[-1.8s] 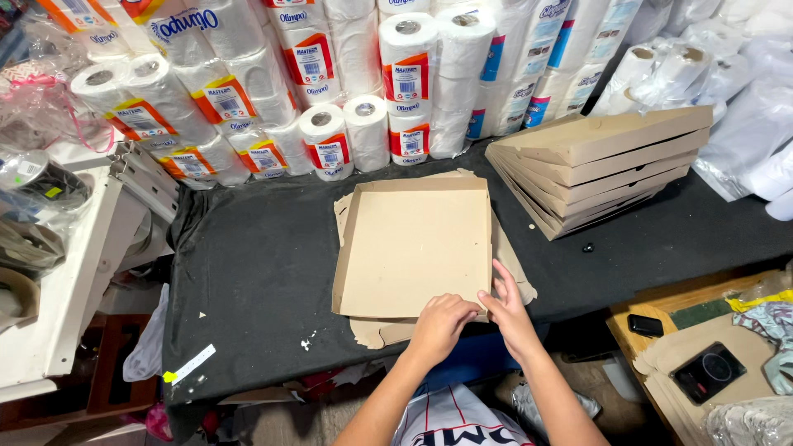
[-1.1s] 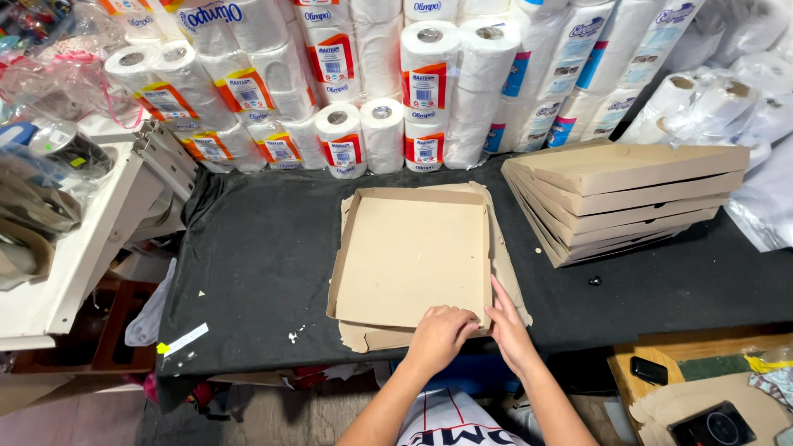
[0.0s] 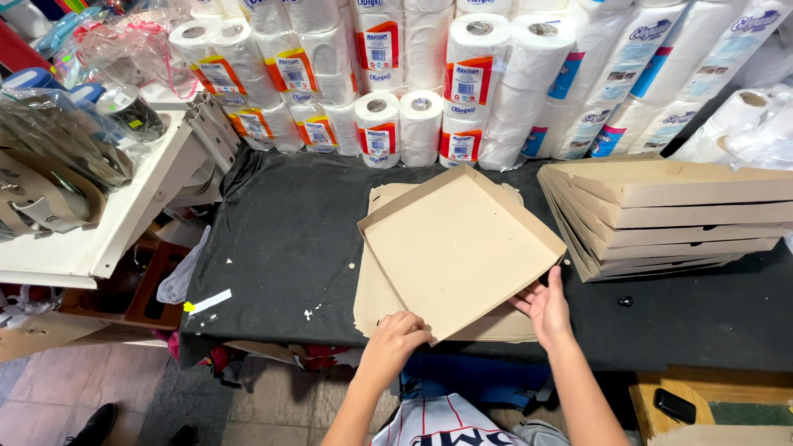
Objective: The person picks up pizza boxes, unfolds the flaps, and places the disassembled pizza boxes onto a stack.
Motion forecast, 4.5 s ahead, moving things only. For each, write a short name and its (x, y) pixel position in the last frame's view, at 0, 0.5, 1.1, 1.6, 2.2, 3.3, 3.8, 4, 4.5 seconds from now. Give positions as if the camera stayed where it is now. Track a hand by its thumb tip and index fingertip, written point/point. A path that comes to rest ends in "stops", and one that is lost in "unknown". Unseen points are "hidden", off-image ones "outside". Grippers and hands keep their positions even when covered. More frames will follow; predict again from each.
brown cardboard pizza box: (461, 250) (465, 249) (459, 261) (459, 257) (464, 243) (452, 254) (442, 257) stops
left hand: (424, 345)/(429, 340) (451, 343)/(458, 340) (439, 337)/(437, 327) (394, 321)/(392, 323) (462, 334)/(460, 335) (470, 337)/(473, 337) (459, 340)/(482, 336) (473, 343)/(488, 337) (472, 341)/(484, 340)
right hand: (558, 269)/(533, 260) (500, 306)/(536, 276) (528, 306)/(538, 262) (566, 267)/(553, 257) (492, 309)/(530, 280) (503, 317)/(528, 285) (502, 310)/(522, 282) (502, 311)/(522, 282) (517, 316)/(531, 281)

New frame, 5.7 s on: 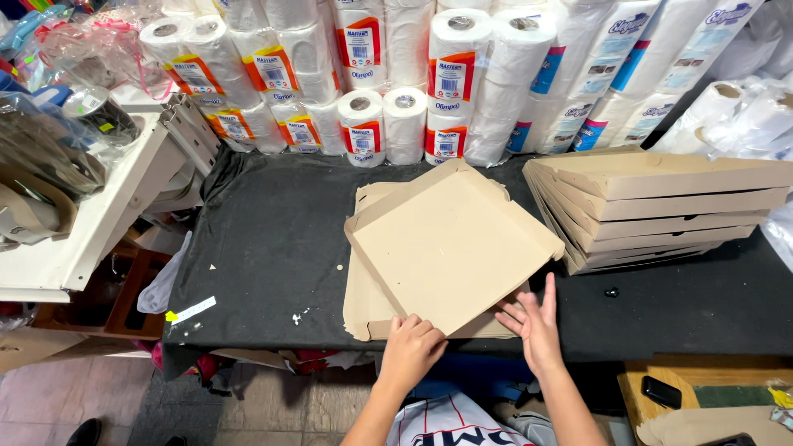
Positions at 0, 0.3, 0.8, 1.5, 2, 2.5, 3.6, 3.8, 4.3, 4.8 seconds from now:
brown cardboard pizza box: (452, 245) (458, 241) (454, 247) (456, 263) (467, 287) (463, 294) (456, 203) (439, 229) (437, 253) (438, 255)
left hand: (445, 339)/(436, 342) (479, 347)/(465, 341) (455, 337)/(463, 341) (386, 321)/(397, 313) (347, 323)/(356, 326) (352, 326)/(284, 279) (355, 257)/(346, 264) (361, 255)/(353, 262) (373, 265)/(353, 273) (372, 265)/(352, 268)
right hand: (529, 295)/(553, 275) (492, 309)/(532, 277) (500, 307)/(532, 278) (534, 315)/(534, 278) (581, 291)/(554, 279) (577, 295)/(562, 300) (544, 242)/(550, 238) (526, 241)/(531, 241) (504, 251)/(522, 244) (506, 256)/(527, 253)

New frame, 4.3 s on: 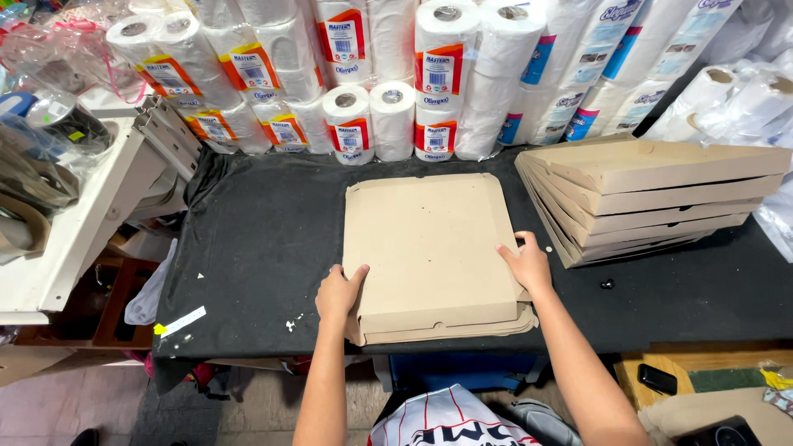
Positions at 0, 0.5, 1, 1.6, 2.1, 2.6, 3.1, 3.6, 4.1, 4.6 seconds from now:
brown cardboard pizza box: (647, 165) (647, 165) (647, 165) (647, 165) (647, 165) (647, 165) (660, 152) (695, 149) (562, 184) (427, 243)
left hand: (367, 266)/(346, 275) (365, 266)/(345, 270) (362, 269)/(343, 258) (378, 275)/(362, 254) (474, 282)/(475, 257) (588, 208)/(588, 171) (612, 190)/(612, 175) (633, 226)/(647, 207) (592, 305)/(605, 309) (480, 326)/(495, 324)
right hand: (499, 247)/(517, 238) (501, 252)/(522, 247) (501, 289)/(519, 266) (506, 292)/(522, 275) (537, 291)/(550, 276) (609, 221)/(624, 202) (630, 211)/(658, 186) (686, 223)/(744, 204) (638, 274)/(668, 243) (514, 289)/(516, 261)

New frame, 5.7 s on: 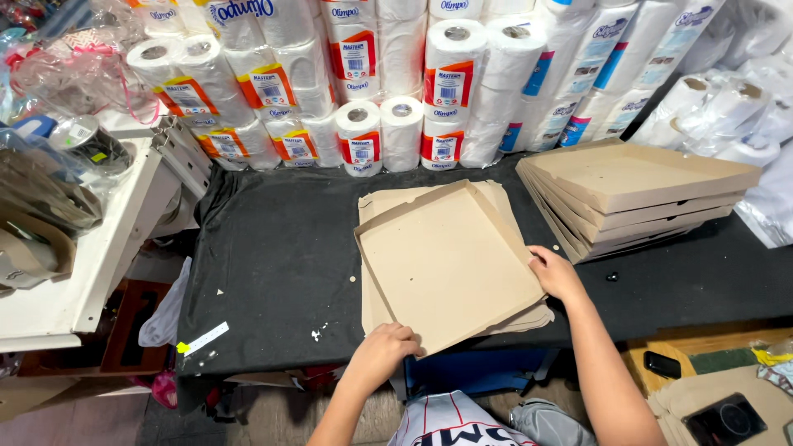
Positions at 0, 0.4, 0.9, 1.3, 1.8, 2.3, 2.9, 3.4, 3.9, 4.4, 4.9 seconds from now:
brown cardboard pizza box: (449, 265) (459, 257) (462, 261) (458, 262) (463, 267) (468, 262) (471, 261) (477, 265) (475, 264) (459, 263) (466, 259)
left hand: (412, 356)/(420, 356) (447, 344)/(455, 348) (452, 337)/(445, 332) (402, 315)/(398, 310) (418, 351)/(428, 354) (441, 344)/(441, 345) (446, 339)/(443, 343) (424, 323)/(432, 322) (437, 324)/(438, 323) (457, 350)/(449, 340) (414, 348)/(432, 347)
right hand: (531, 257)/(527, 249) (463, 306)/(458, 303) (467, 354)/(468, 355) (517, 346)/(521, 353) (570, 295)/(543, 275) (472, 352)/(472, 340) (480, 341)/(483, 346) (516, 341)/(522, 348) (509, 326)/(499, 319) (495, 341)/(481, 341) (531, 313)/(520, 317)

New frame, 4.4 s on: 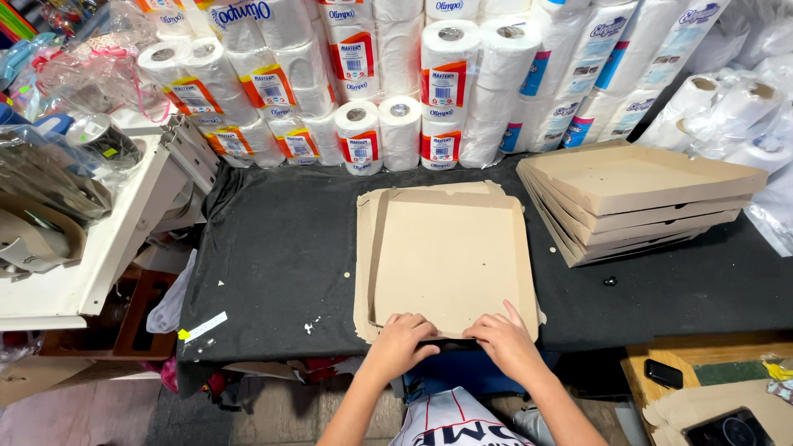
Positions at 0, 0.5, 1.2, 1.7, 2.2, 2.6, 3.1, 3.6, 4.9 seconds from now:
brown cardboard pizza box: (447, 263) (455, 259) (453, 260) (453, 259) (457, 257) (463, 280) (475, 301) (469, 271) (437, 247)
left hand: (439, 349)/(433, 338) (398, 345)/(416, 344) (398, 338)/(414, 345) (405, 334)/(415, 338) (404, 334)/(410, 331) (362, 300)/(358, 290) (339, 335)/(304, 316) (351, 298)/(306, 258) (369, 289)/(359, 295)
right hand: (480, 341)/(466, 340) (518, 314)/(506, 318) (500, 323)/(493, 323) (472, 339)/(471, 333) (492, 320)/(489, 323) (554, 309)/(546, 313) (589, 288)/(597, 294) (554, 285)/(572, 256) (519, 279)/(522, 275)

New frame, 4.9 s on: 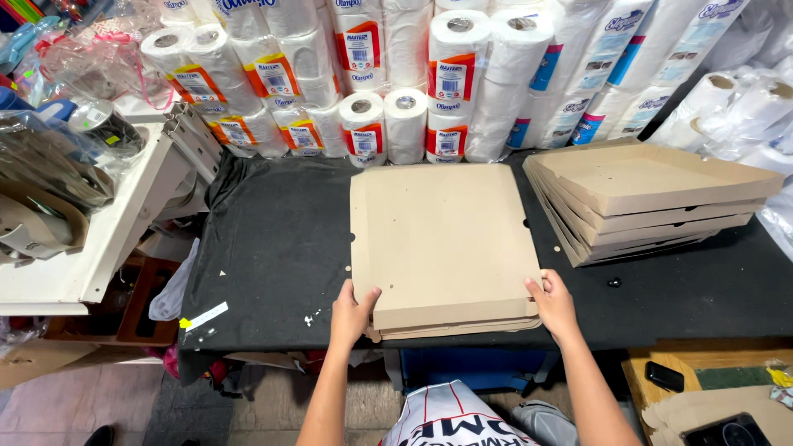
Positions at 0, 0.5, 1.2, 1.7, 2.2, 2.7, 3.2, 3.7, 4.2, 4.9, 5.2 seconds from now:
brown cardboard pizza box: (644, 175) (644, 175) (644, 175) (644, 175) (654, 170) (690, 153) (599, 178) (472, 226) (436, 247) (439, 254) (452, 256)
left hand: (375, 286)/(364, 292) (384, 297)/(363, 300) (450, 274)/(443, 256) (580, 231)/(578, 203) (631, 198)/(636, 192) (639, 200)/(647, 191) (615, 270)/(617, 265) (514, 319)/(526, 321) (484, 321)/(487, 324) (480, 335)/(473, 322) (408, 341)/(416, 323)
right hand: (527, 280)/(530, 276) (522, 288)/(537, 282) (563, 282)/(571, 270) (621, 248)/(639, 231) (634, 233)/(654, 207) (651, 233)/(672, 214) (637, 253)/(639, 256) (554, 279)/(547, 273) (498, 297)/(514, 278) (519, 300)/(512, 282) (541, 286)/(532, 278)

